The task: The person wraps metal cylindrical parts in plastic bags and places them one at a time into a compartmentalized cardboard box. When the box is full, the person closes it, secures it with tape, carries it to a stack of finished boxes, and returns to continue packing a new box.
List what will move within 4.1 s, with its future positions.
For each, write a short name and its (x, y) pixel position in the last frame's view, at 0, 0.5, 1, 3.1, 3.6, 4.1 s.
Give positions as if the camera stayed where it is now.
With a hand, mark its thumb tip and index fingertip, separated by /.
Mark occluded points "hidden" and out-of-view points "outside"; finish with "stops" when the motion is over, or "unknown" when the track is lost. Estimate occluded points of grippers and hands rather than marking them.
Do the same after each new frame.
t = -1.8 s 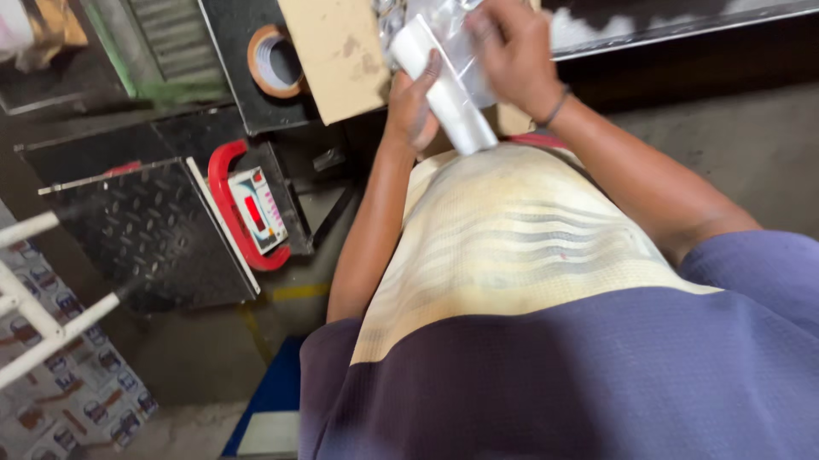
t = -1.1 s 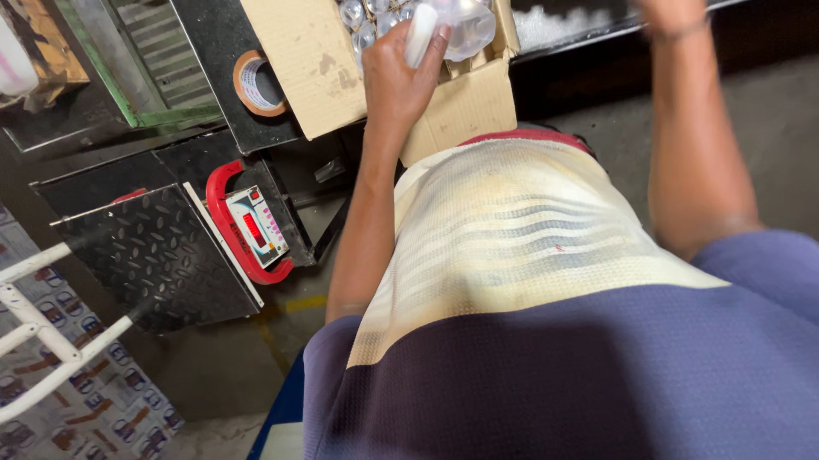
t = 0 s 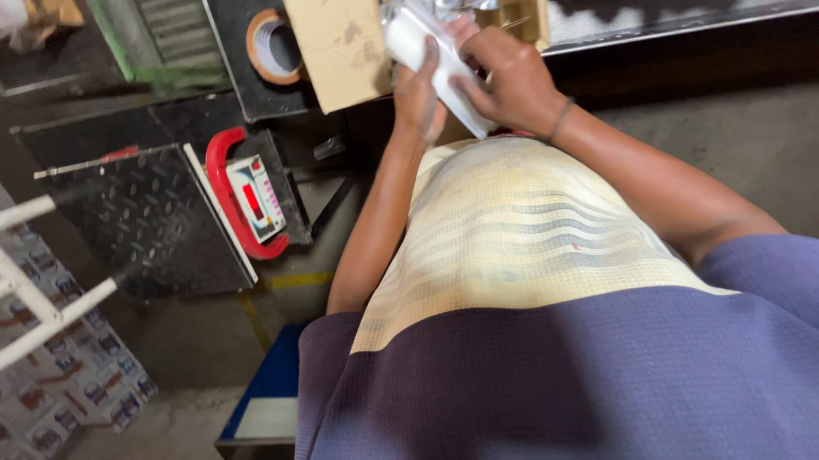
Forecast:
bundle of plastic bags: (435, 70) (468, 22) (471, 4) outside (430, 67) (412, 99)
shiny metal cylinder: hidden hidden hidden (568, 5) (522, 13) (483, 20)
clear plastic bag: hidden (519, 25) outside hidden hidden hidden
clear plastic bag: hidden hidden hidden outside (500, 9) (483, 20)
left hand: (434, 37)/(443, 22) (492, 30)/(483, 14) (495, 2)/outside outside (430, 3)/(438, 18) (417, 55)/(418, 56)
right hand: (477, 45)/(490, 24) (562, 30)/(573, 1) unknown

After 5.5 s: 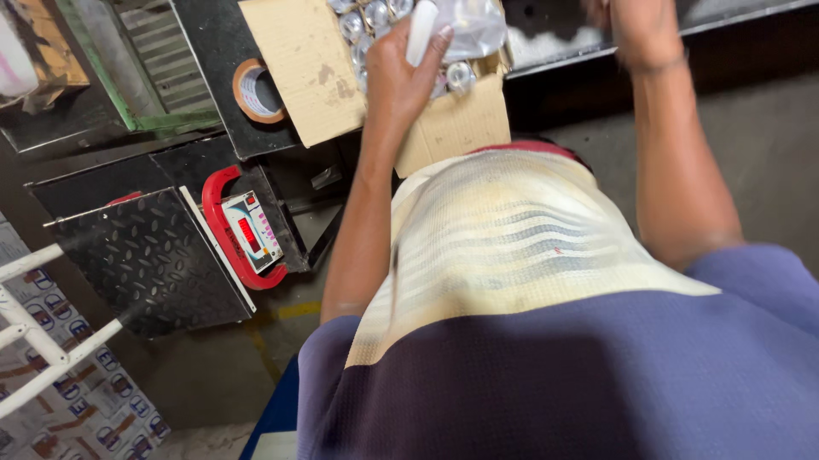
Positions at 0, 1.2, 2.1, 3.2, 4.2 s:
bundle of plastic bags: (420, 34) (416, 89) (413, 35) (366, 160) (281, 94)
white cardboard box with dividers: (409, 51) (409, 51) (409, 51) (415, 60) (390, 89)
clear plastic bag: hidden hidden (456, 29) (476, 43) hidden
left hand: (446, 32)/(438, 22) (416, 62)/(416, 53) (436, 27)/(433, 27) (384, 158)/(371, 150) (341, 104)/(242, 77)
right hand: (572, 18)/(577, 12) (440, 62)/(442, 42) outside (457, 33)/(476, 18) (427, 94)/(443, 34)

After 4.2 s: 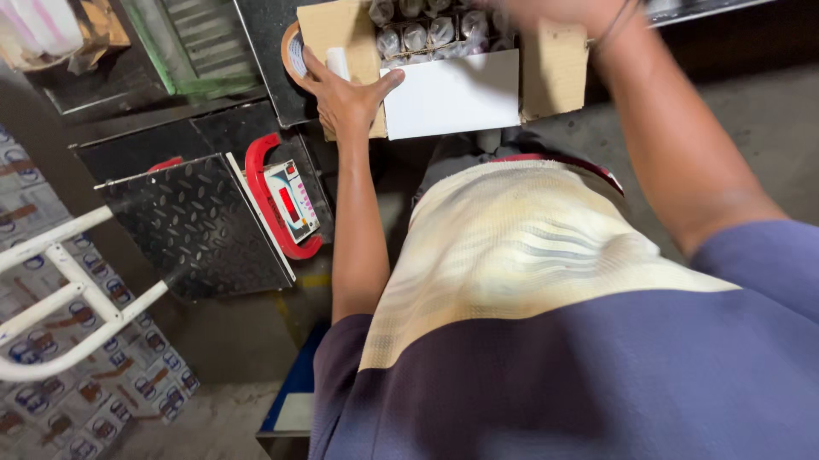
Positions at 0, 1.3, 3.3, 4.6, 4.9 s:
bundle of plastic bags: (338, 66) (409, 126) hidden (422, 137) (409, 107)
white cardboard box with dividers: (448, 64) (454, 29) (457, 84) (463, 34) (465, 19)
left hand: (397, 78)/(299, 47) (465, 73)/(459, 39) (467, 117)/(447, 111) (393, 81)/(404, 81) (409, 87)/(422, 92)
right hand: (487, 70)/(509, 5) (341, 85)/(332, 69) unknown

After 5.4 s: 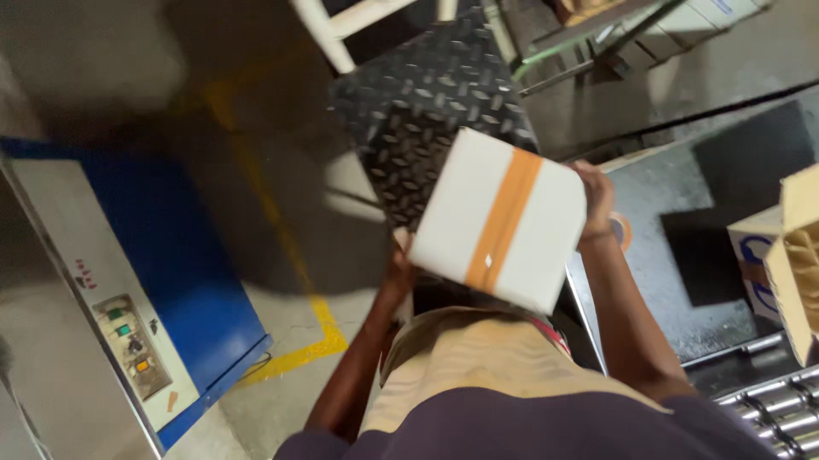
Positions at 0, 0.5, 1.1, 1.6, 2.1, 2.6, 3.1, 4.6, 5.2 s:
bundle of plastic bags: (403, 243) (356, 244) (337, 137) (396, 363) outside outside outside outside outside
white cardboard box with dividers: (499, 220) (440, 150) (440, 152) (433, 319) outside outside outside hidden hidden
left hand: (417, 235)/(425, 241) (368, 211)/(371, 217) (356, 126)/(364, 122) (398, 348)/(409, 334) outside outside outside outside outside
right hand: (585, 163)/(571, 169) (534, 136)/(527, 140) (504, 81)/(470, 84) (381, 274)/(378, 283) outside outside outside outside outside

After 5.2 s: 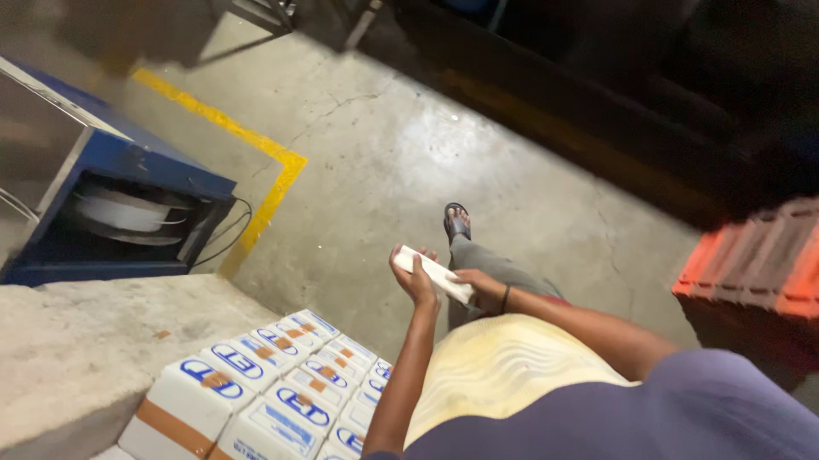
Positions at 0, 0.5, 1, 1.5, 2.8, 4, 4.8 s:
bundle of plastic bags: (434, 275) (367, 110) outside outside outside outside outside
left hand: (413, 241)/(390, 233) (345, 86)/(329, 77) outside outside outside outside outside
right hand: (438, 269)/(431, 275) (365, 107)/(364, 121) outside outside outside outside outside

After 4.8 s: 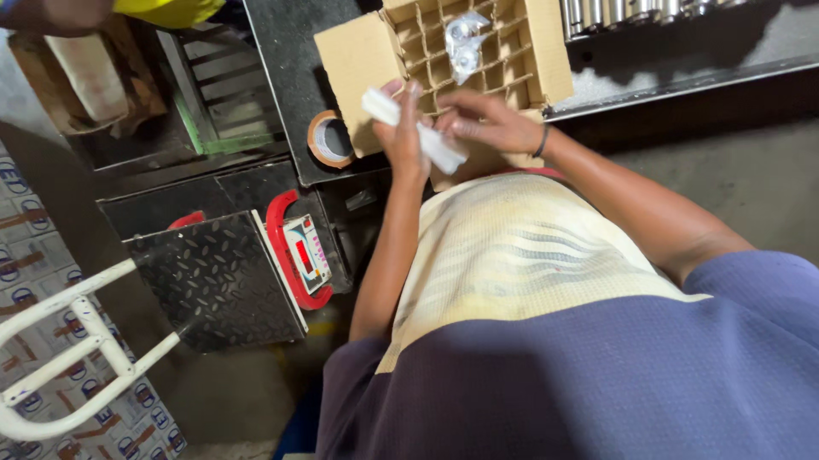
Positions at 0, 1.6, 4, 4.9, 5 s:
bundle of plastic bags: (413, 130) (477, 63) (484, 78) (505, 82) (524, 97)
right hand: (450, 122)/(435, 97) (514, 75)/(509, 70) (517, 87)/(515, 82) (526, 94)/(534, 84) (542, 70)/(551, 64)

